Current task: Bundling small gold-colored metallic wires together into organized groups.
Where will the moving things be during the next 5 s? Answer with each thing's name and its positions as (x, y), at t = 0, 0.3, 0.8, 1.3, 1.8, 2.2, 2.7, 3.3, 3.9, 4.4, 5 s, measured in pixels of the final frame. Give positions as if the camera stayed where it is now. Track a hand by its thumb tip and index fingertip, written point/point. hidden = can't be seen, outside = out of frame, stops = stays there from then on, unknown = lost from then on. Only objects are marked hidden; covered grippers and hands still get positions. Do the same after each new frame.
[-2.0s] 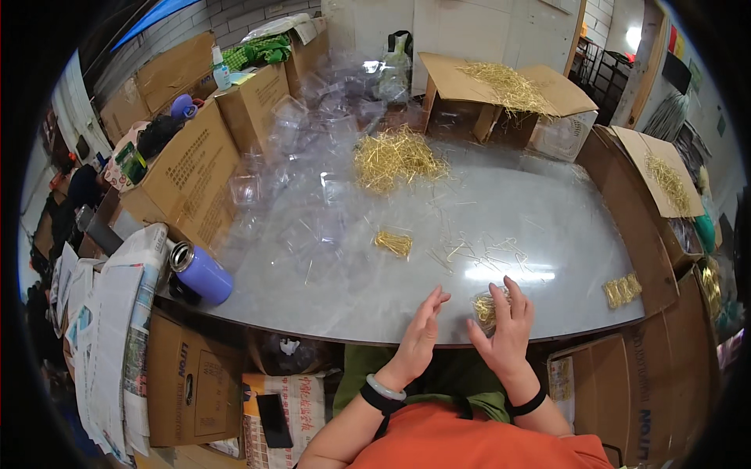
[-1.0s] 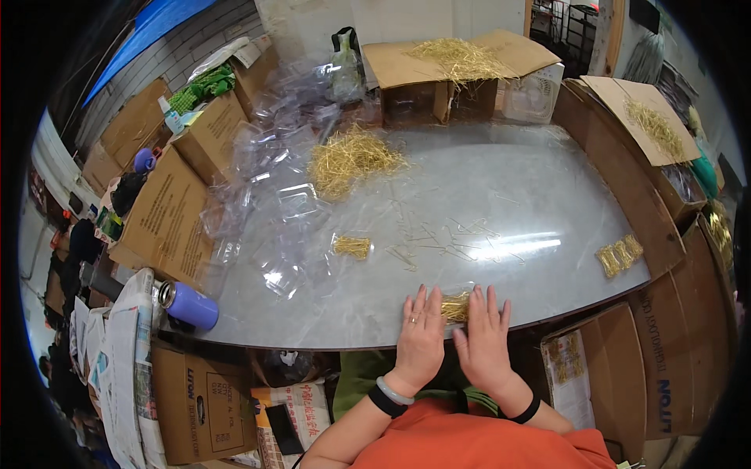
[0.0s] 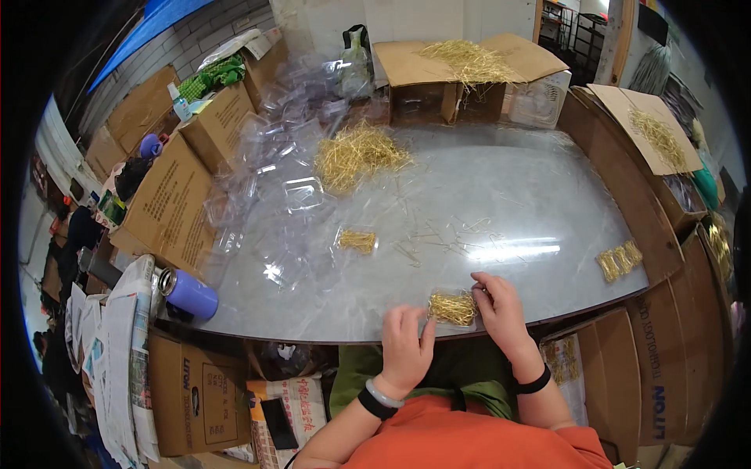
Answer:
left hand: (433, 323)/(423, 299) (455, 325)/(433, 291) (461, 323)/(443, 287) (458, 330)/(444, 293) (467, 334)/(453, 297) (468, 333)/(450, 299) (453, 330)/(437, 295) (449, 333)/(425, 290) (422, 325)/(416, 322) (418, 315)/(411, 316) (413, 314)/(408, 307)
right hand: (478, 291)/(476, 277) (473, 314)/(477, 302) (477, 295)/(479, 287) (471, 321)/(472, 289) (469, 322)/(471, 285) (489, 302)/(490, 292) (451, 332)/(455, 327) (434, 324)/(454, 281) (466, 295)/(465, 271) stops

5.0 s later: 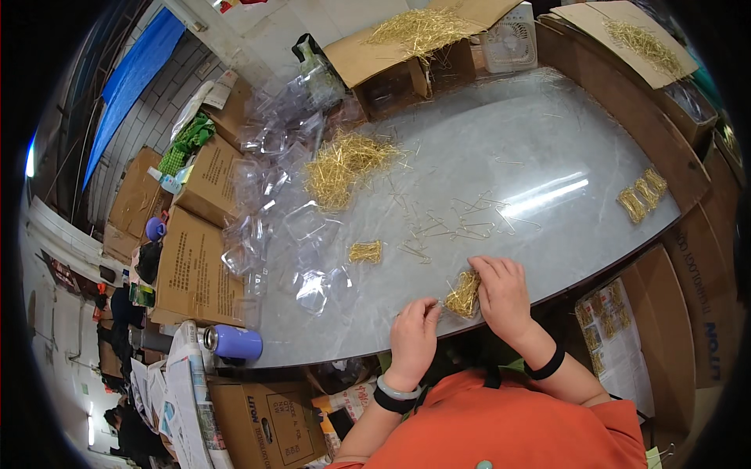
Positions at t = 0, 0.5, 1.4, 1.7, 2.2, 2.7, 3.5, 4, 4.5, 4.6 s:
clear plastic box of gold wires: (464, 294) (463, 293) (469, 292) (471, 297) (457, 290) (462, 293) (459, 300) (459, 301) (453, 304) (452, 304)
left hand: (436, 309)/(431, 303) (434, 308)/(431, 306) (456, 311)/(436, 285) (469, 315)/(448, 287) (454, 309)/(439, 279) (466, 318)/(444, 279) (468, 314)/(435, 276) (468, 314)/(433, 276) (463, 328)/(420, 274) (463, 328)/(418, 275)
right hand: (482, 283)/(474, 259) (484, 283)/(474, 259) (497, 298)/(498, 279) (477, 326)/(473, 311) (488, 301)/(489, 282) (469, 302)/(477, 271) (464, 289)/(449, 281) (474, 296)/(465, 280) (450, 317)/(453, 279) (452, 317)/(455, 279)

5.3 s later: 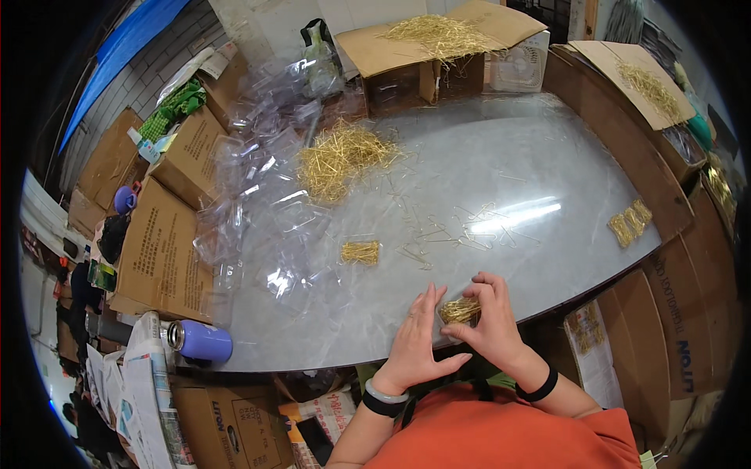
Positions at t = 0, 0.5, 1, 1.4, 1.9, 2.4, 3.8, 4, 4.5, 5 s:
left hand: (468, 356)/(430, 282) (409, 332)/(409, 281) (458, 323)/(437, 282) (466, 317)/(444, 282) (458, 323)/(443, 285) (461, 322)/(445, 287) (465, 320)/(441, 287) (463, 321)/(439, 286) (463, 320)/(442, 288) (464, 321)/(445, 293)
right hand: (445, 329)/(467, 289) (444, 338)/(453, 299) (459, 333)/(462, 279) (475, 301)/(482, 278) (477, 314)/(482, 310) (500, 297)/(503, 296) (469, 289)/(472, 283) (464, 295)/(466, 288) (471, 289)/(476, 275) (463, 317)/(460, 288)

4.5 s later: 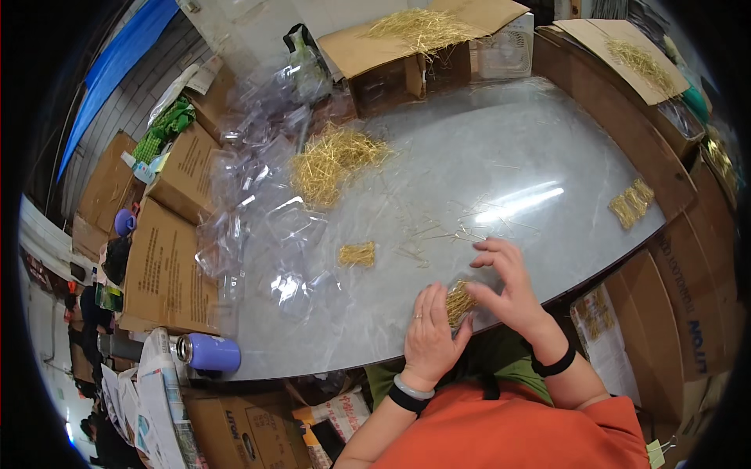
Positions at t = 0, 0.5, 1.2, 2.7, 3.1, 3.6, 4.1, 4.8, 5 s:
right hand: (470, 284)/(474, 269) (464, 313)/(459, 283) (459, 294)/(459, 282) (485, 309)/(487, 307) (491, 270)/(496, 254) (471, 286)/(472, 269) (460, 313)/(453, 292) (469, 289)/(466, 280) (484, 280)/(483, 271)

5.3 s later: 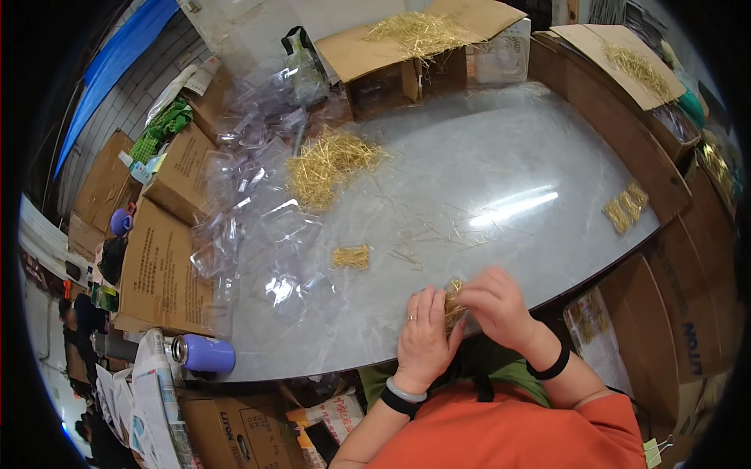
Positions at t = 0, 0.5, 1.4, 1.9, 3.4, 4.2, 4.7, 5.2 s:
clear plastic box of gold wires: (454, 303) (459, 301) (459, 308) (459, 308) (460, 308) (459, 310) (442, 307) (437, 306)
left hand: (460, 320)/(439, 290) (458, 320)/(440, 290) (451, 321)/(445, 300) (449, 316)/(446, 295) (449, 315)/(449, 299) (448, 324)/(446, 300) (432, 324)/(429, 302) (432, 319)/(425, 297)
right hand: (465, 306)/(459, 300) (461, 276)/(455, 265) (468, 276)/(463, 269) (465, 276)/(461, 274) (499, 284)/(496, 276) (476, 326)/(477, 305) (456, 329)/(459, 308) (453, 340)/(455, 313)

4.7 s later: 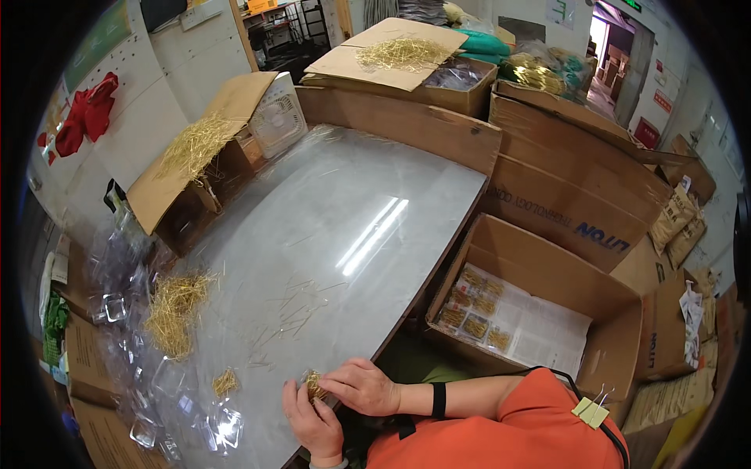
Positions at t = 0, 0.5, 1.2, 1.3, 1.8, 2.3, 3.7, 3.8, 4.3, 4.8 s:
clear plastic box of gold wires: (313, 385) (308, 386) (314, 383) (314, 382) (312, 395) (311, 385) (317, 375) (318, 372) (323, 364) (321, 366)
left hand: (317, 401)/(302, 386) (315, 397)/(296, 384) (331, 391)/(295, 380) (331, 391)/(296, 380) (336, 393)/(286, 382) (330, 413)/(270, 386) (325, 392)/(290, 374) (327, 388)/(292, 370) (331, 383)/(306, 362) (332, 382)/(300, 364)
right hand: (338, 394)/(321, 380) (341, 404)/(321, 386) (328, 372)/(323, 365) (332, 375)/(324, 366) (314, 381)/(299, 369) (316, 393)/(299, 371) (332, 397)/(303, 350) (334, 381)/(312, 339) (341, 355)/(335, 347) (332, 348)/(331, 344)

